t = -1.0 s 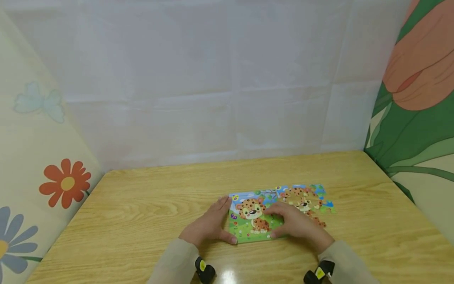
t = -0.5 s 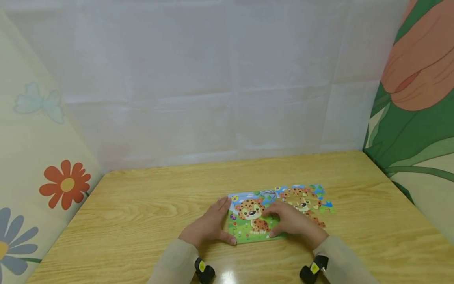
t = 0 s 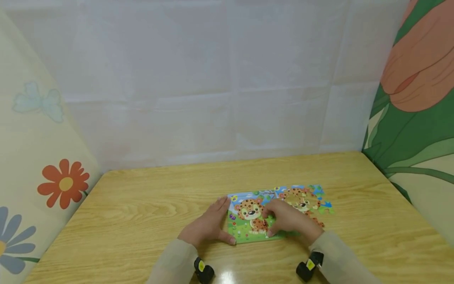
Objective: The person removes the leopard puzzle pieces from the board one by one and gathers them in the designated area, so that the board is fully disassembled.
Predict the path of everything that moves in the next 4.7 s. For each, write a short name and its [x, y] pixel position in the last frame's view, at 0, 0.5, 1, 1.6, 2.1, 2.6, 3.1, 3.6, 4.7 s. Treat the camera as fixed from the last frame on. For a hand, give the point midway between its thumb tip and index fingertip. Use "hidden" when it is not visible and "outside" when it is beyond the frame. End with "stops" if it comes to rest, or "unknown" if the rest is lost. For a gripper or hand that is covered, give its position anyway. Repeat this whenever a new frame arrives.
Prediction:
green leopard puzzle piece: [273, 226] [272, 226] [273, 227] [278, 223] [294, 217] [315, 217] [326, 221] [331, 223] [331, 224]
right hand: [251, 225] [249, 222] [252, 215] [256, 208] [273, 201] [289, 200] [302, 205] [308, 208] [310, 213]

